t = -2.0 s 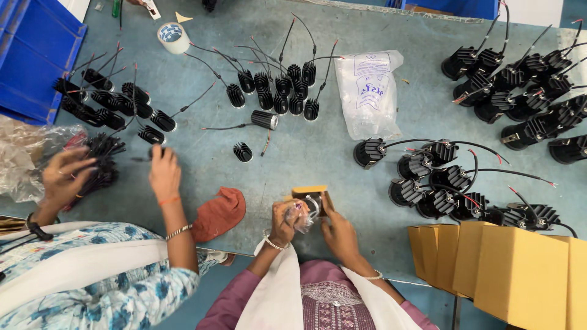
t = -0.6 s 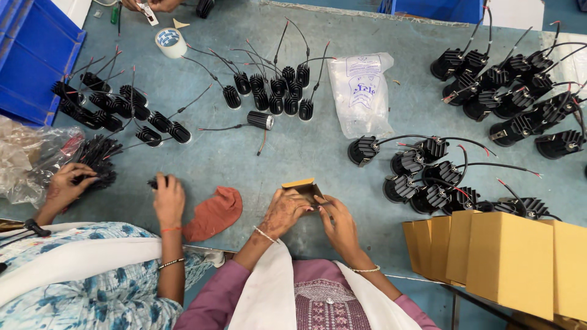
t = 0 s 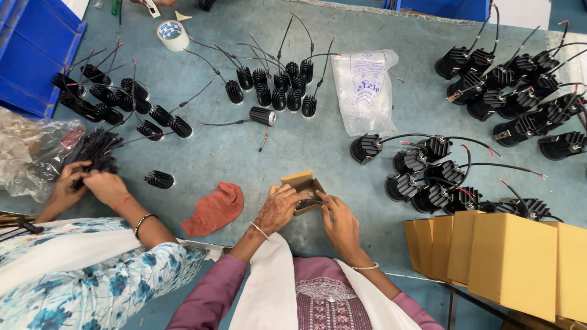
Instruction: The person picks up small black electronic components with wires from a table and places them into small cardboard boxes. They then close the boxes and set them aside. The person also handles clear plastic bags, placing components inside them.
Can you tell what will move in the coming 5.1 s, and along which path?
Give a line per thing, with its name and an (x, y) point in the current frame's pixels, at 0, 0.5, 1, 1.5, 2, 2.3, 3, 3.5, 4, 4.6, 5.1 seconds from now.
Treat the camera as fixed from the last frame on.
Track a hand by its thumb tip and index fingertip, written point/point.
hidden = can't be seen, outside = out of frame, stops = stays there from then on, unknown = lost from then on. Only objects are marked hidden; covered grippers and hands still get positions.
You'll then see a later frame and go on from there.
small yellow cardboard box: (304, 190) (299, 184) (302, 185) (305, 184) (298, 194) (304, 197) (295, 205) (286, 204) (289, 203) stops
black component wrapped in plastic: (308, 197) (307, 191) (310, 192) (305, 194) (300, 197) (298, 206) hidden hidden hidden hidden hidden
left hand: (298, 203)/(308, 195) (297, 195)/(302, 179) (301, 194)/(299, 194) (313, 200)/(311, 180) (292, 207)/(285, 189) (296, 211)/(301, 187) (295, 223)/(297, 209) (291, 216)/(279, 197) (285, 217)/(283, 200) (285, 215)/(282, 202) (283, 217)/(279, 204)
right hand: (324, 206)/(318, 191) (326, 208)/(321, 190) (329, 206)/(325, 193) (321, 174)/(316, 173) (315, 181)/(303, 182) (313, 201)/(304, 199) (295, 205)/(298, 191) (284, 220)/(280, 200) (288, 221)/(282, 197) (294, 220)/(288, 198) (295, 226)/(283, 206)

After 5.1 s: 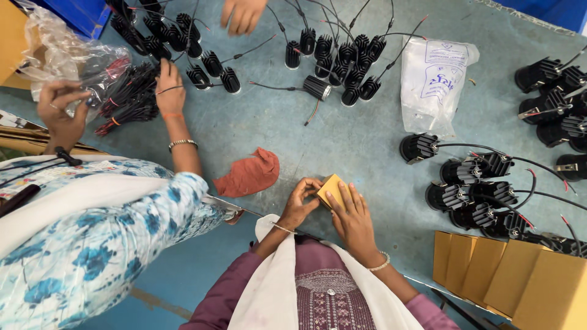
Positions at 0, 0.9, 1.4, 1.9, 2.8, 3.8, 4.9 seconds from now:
small yellow cardboard box: (333, 193) (396, 236) outside outside outside outside hidden
clear plastic bag: hidden hidden hidden hidden hidden (370, 189) (302, 181)
left hand: (319, 201)/(318, 186) (291, 184)/(297, 178) (329, 177)/(335, 173) (347, 178)/(350, 176) (286, 189)/(289, 187) (345, 188)/(331, 142) (290, 184)/(286, 193)
right hand: (334, 213)/(328, 192) (418, 245)/(433, 225) outside outside (412, 125)/(417, 112) (379, 189)/(375, 195) (325, 184)/(329, 170)

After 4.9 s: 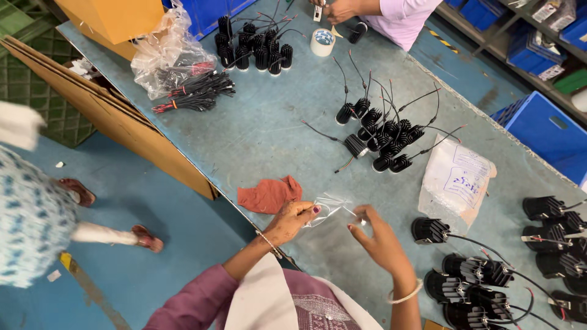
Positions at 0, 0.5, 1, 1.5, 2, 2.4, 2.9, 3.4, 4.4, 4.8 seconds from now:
clear plastic bag: (330, 216) (340, 219) (332, 235) (338, 228) (340, 233) (338, 212) (304, 158) (316, 179) (327, 209) (341, 238)
black finned component with wire: (382, 163) (382, 163) (382, 163) (382, 163) (382, 163) (382, 163) (387, 151) (378, 193) (337, 223) (341, 241)
left hand: (318, 215)/(310, 222) (339, 224)/(331, 230) (344, 230)/(341, 235) (338, 225)/(335, 236) (339, 247)/(335, 245) (328, 203)/(318, 204) (290, 154)/(290, 153) (315, 172)/(315, 169) (336, 222)/(346, 215) (346, 224)/(351, 227)
right hand: (352, 225)/(358, 215) (348, 231)/(349, 224) (347, 233)/(342, 230) (348, 233)/(340, 232) (350, 247)/(350, 251) (350, 206)/(353, 207) (373, 153)/(396, 144) (388, 197)/(384, 190) (335, 227)/(336, 216) (353, 247)/(359, 232)

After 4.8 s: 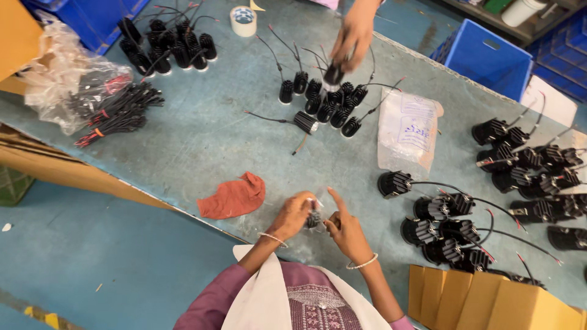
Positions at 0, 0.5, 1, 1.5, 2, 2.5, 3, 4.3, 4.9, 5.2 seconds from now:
clear plastic bag: (314, 215) (377, 217) (388, 207) stops
black finned component with wire: (313, 219) (381, 221) (389, 214) stops
clear plastic bag: hidden hidden hidden hidden hidden (409, 179) (336, 204) (336, 209) (344, 204) (347, 200)
clear plastic bag: hidden hidden hidden hidden hidden hidden hidden (293, 205) (286, 245) (290, 237)
left hand: (313, 202)/(318, 204) (321, 196)/(326, 192) (260, 187)/(265, 186) (267, 187)/(272, 187) (265, 189)/(271, 188) (286, 190)/(291, 189) (318, 190)/(322, 172) (270, 173)/(276, 172) (308, 190)/(323, 201) (312, 190)/(306, 197)
right hand: (324, 222)/(327, 207) (391, 223)/(391, 220) (404, 180)/(396, 176) (393, 150)/(395, 147) (398, 150)/(399, 136) (425, 185)/(417, 179) (363, 189)/(371, 199) (358, 184)/(350, 198) (385, 175)/(374, 188) (387, 182)/(375, 194)

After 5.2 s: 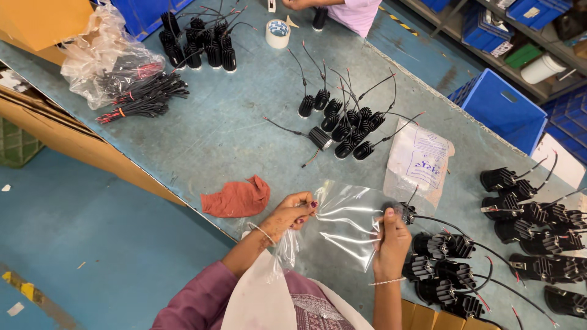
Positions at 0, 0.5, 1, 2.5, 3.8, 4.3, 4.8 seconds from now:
clear plastic bag: (349, 223) (343, 219) (337, 219) (318, 225) (318, 236) (313, 223) (328, 220)
clear plastic bag: (285, 249) (288, 254) (290, 250) (293, 264) (297, 267) hidden hidden
left hand: (315, 206)/(309, 212) (317, 210)/(317, 214) (315, 203)/(309, 209) (323, 220)/(325, 220) (331, 241)/(319, 235) (316, 213)/(299, 220) (338, 245)/(326, 247)
right hand: (391, 212)/(378, 222) (385, 209)/(373, 219) (374, 210)/(364, 221) (329, 228)/(329, 218) (330, 237)/(329, 237) (357, 235)/(356, 228) (311, 229)/(328, 196)

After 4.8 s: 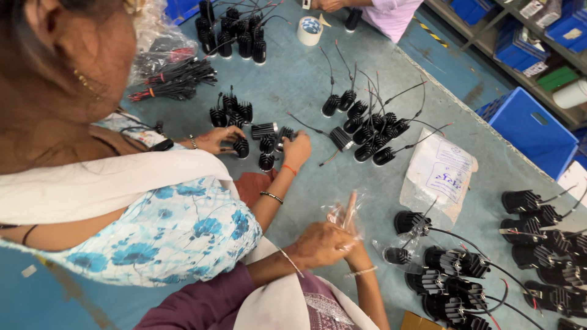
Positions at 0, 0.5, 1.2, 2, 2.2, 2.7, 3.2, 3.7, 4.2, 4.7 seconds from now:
clear plastic bag: (345, 218) (333, 215) (330, 222) (344, 236) (342, 244) (386, 267) (402, 271) (421, 271) (421, 271) hidden
black finned component with wire: (364, 152) (364, 152) (374, 192) (345, 245) (333, 254) (380, 270) (395, 273) hidden hidden hidden
clear plastic bag: hidden hidden hidden hidden hidden (333, 272) (359, 260) (357, 239) (366, 236) (371, 236)
left hand: (351, 244)/(339, 245) (317, 219)/(310, 222) (314, 211)/(309, 206) (345, 239)/(345, 232) (344, 232)/(343, 227) (380, 255)/(391, 240) (354, 230)/(372, 202) (348, 213)/(357, 211) (350, 203)/(379, 237) (335, 205)/(333, 208)
right hand: (325, 225)/(345, 195) (375, 180)/(371, 171) (385, 201)/(380, 183) (341, 243)/(340, 234) (338, 262)/(350, 241) (391, 277)/(388, 280) (399, 269)/(402, 258) (383, 234)/(376, 233) (390, 224)/(383, 223) (408, 235)/(405, 233)

